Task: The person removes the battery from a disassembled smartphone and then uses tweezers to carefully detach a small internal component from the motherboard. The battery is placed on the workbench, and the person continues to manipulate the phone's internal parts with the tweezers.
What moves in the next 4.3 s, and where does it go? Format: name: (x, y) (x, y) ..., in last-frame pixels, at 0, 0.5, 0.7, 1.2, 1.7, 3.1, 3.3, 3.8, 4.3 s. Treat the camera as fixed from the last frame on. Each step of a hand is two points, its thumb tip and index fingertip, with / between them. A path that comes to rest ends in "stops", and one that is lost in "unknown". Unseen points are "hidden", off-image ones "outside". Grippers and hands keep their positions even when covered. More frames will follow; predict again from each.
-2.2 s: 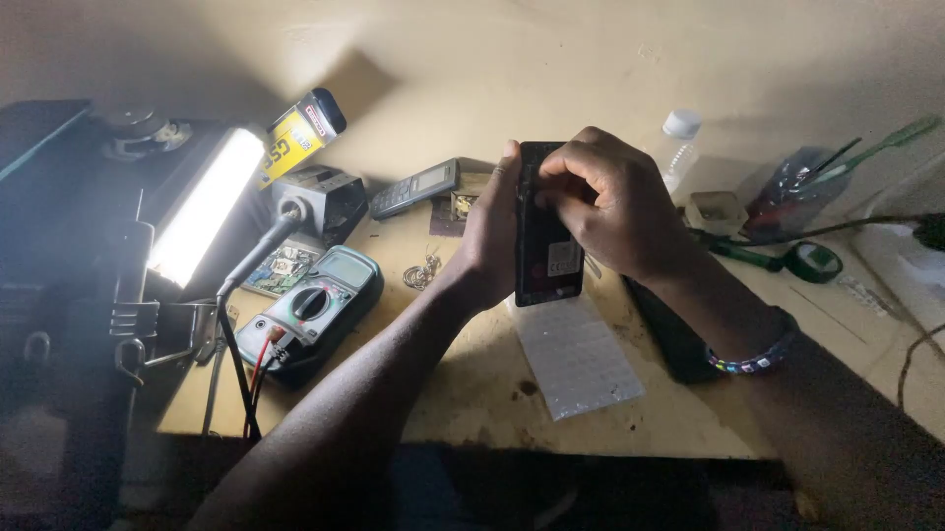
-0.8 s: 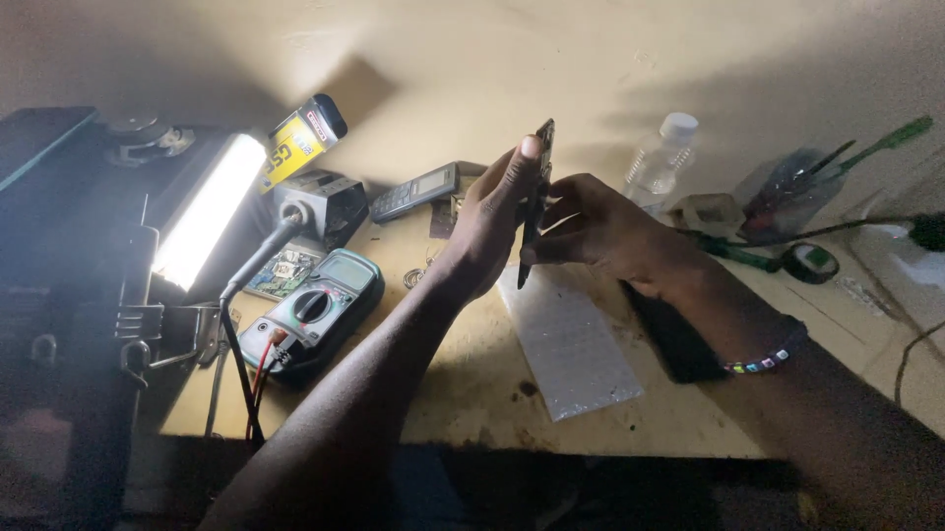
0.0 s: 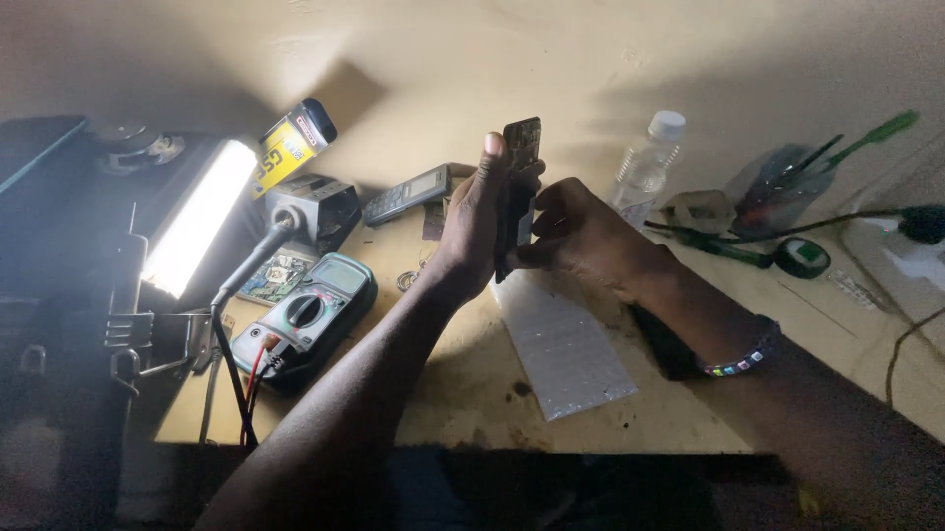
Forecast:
opened black smartphone: (517, 199) (517, 195) (525, 194) (505, 190) (486, 191) (486, 190) (486, 191) (472, 179) (481, 185)
flat phone battery with yellow edges: (523, 221) (522, 217) (529, 210) (537, 203) (555, 189) (571, 170) (572, 172) (548, 204) (548, 226)
left hand: (501, 135)/(544, 162) (502, 133)/(542, 156) (525, 150)/(536, 166) (473, 126)/(521, 146) (437, 126)/(518, 140) (426, 125)/(512, 139) (432, 125)/(516, 142) (406, 119)/(495, 126) (420, 120)/(504, 132)
right hand: (496, 258)/(522, 207) (512, 237)/(545, 184) (499, 248)/(527, 185) (508, 238)/(537, 184) (572, 208)/(551, 182) (594, 184)/(575, 154) (595, 184)/(579, 153) (569, 215)/(557, 191) (558, 227)/(562, 204)

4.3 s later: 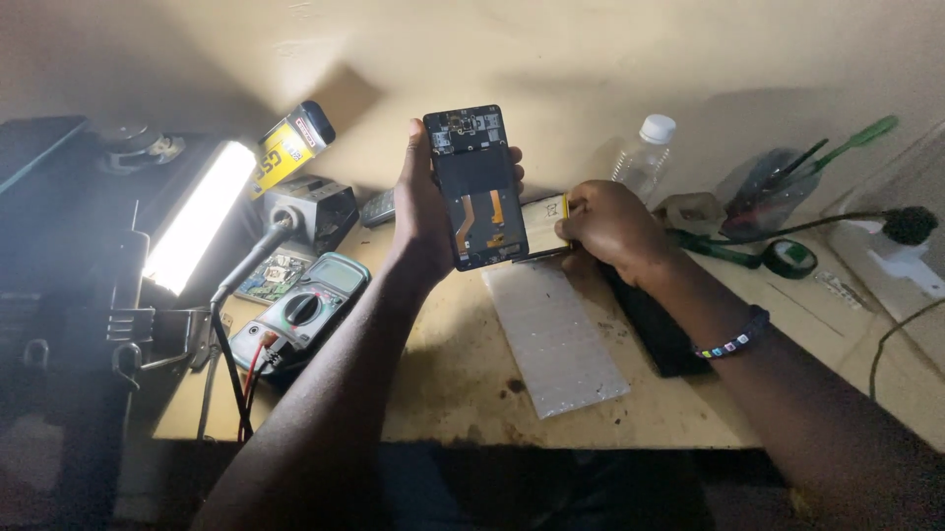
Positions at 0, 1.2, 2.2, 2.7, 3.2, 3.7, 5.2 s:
opened black smartphone: (475, 187) (510, 213) (518, 212) (519, 214) (521, 214) (512, 210) (524, 213)
flat phone battery with yellow edges: (542, 227) (539, 247) stops
left hand: (416, 123)/(498, 135) (471, 134)/(533, 159) (473, 138)/(542, 161) (474, 138)/(548, 161) (475, 136)/(547, 159) (464, 130)/(542, 152) (498, 143)/(525, 168)
right hand: (552, 229)/(555, 206) (564, 168)/(549, 174) (565, 170)/(555, 174) (565, 170)/(553, 173) (564, 170)/(553, 175) (547, 181)/(543, 177) (527, 214)/(529, 204)

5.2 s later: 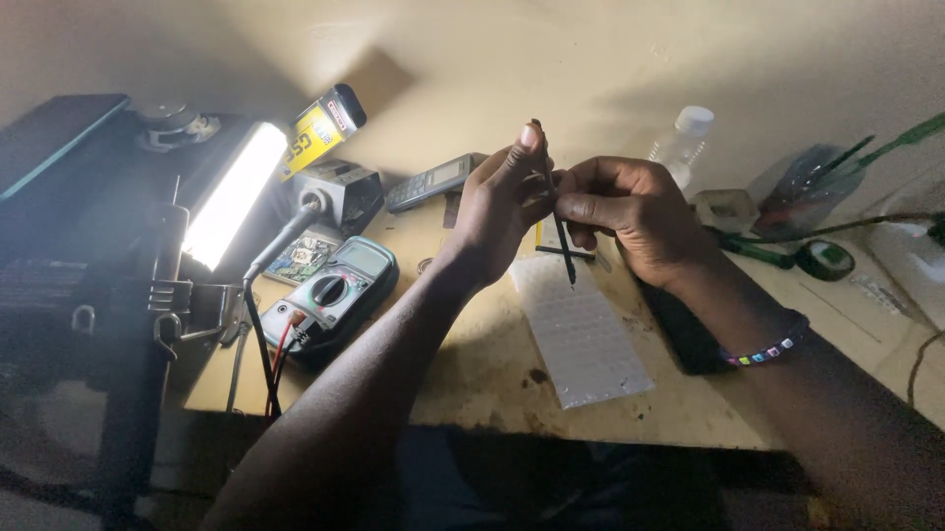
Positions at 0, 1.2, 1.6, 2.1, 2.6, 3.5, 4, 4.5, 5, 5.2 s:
left hand: (532, 131)/(555, 158) (536, 130)/(543, 141) (542, 131)/(545, 140) (534, 131)/(546, 149) (518, 128)/(568, 157) (522, 140)/(593, 189) (523, 145)/(594, 179) (519, 134)/(594, 153) (517, 140)/(584, 153) (519, 133)/(588, 148)
right hand: (557, 204)/(560, 195) (559, 197)/(563, 198) (560, 201)/(563, 200) (558, 204)/(565, 204) (566, 200)/(563, 199) (563, 206)/(555, 202) (563, 206)/(553, 199) (550, 229)/(538, 222) (552, 226)/(537, 217) (557, 219)/(541, 214)

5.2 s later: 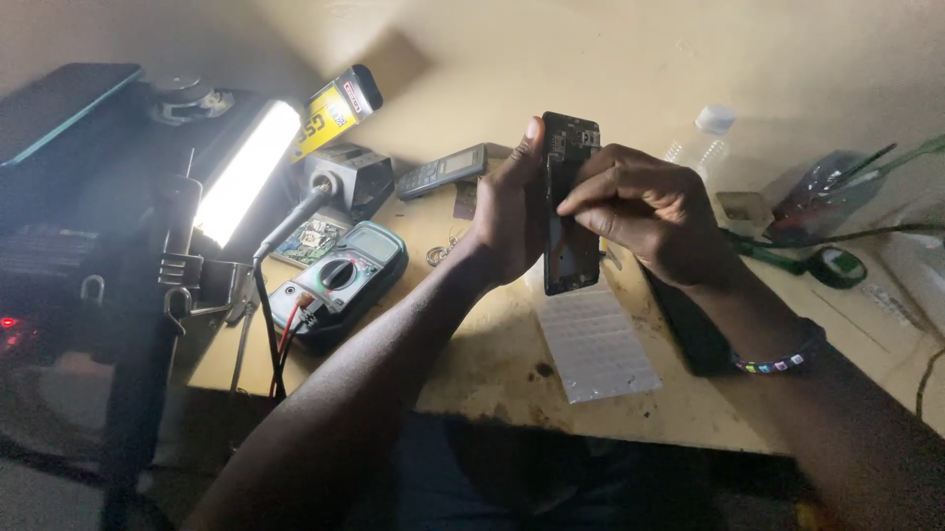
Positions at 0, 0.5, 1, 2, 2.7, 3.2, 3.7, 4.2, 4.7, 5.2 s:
left hand: (540, 123)/(607, 143) (538, 127)/(606, 141) (539, 128)/(605, 145) (527, 113)/(591, 149) (545, 101)/(600, 142) (544, 107)/(601, 135) (550, 95)/(603, 147) (539, 99)/(589, 151) (540, 101)/(586, 156) (533, 117)/(582, 166)
right hand: (576, 213)/(560, 207) (574, 218)/(558, 216) (574, 216)/(556, 214) (604, 156)/(600, 146) (614, 155)/(598, 142) (613, 158)/(599, 151) (613, 167)/(603, 158) (609, 168)/(603, 161) (602, 170)/(597, 163) (599, 168)/(594, 159)

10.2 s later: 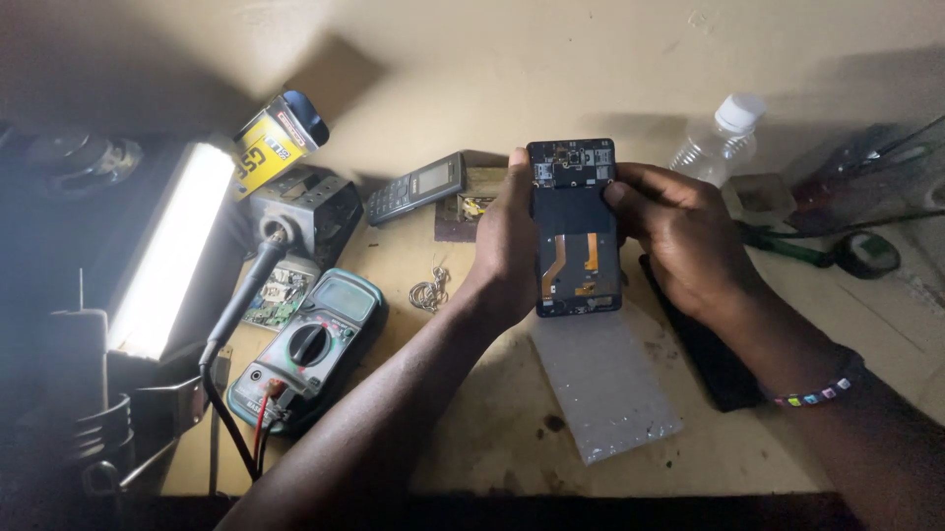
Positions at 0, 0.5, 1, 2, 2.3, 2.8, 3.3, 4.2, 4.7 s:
left hand: (527, 142)/(573, 186) (524, 139)/(570, 184) (519, 139)/(559, 178) (525, 140)/(586, 164) (525, 141)/(592, 160) (536, 142)/(594, 159) (529, 147)/(583, 166) (531, 137)/(592, 148) (533, 141)/(580, 172)
right hand: (601, 184)/(594, 166) (604, 184)/(593, 168) (592, 183)/(583, 166) (606, 176)/(590, 157) (615, 176)/(592, 159) (615, 180)/(597, 156) (609, 174)/(595, 155) (629, 163)/(602, 153) (614, 177)/(595, 163)

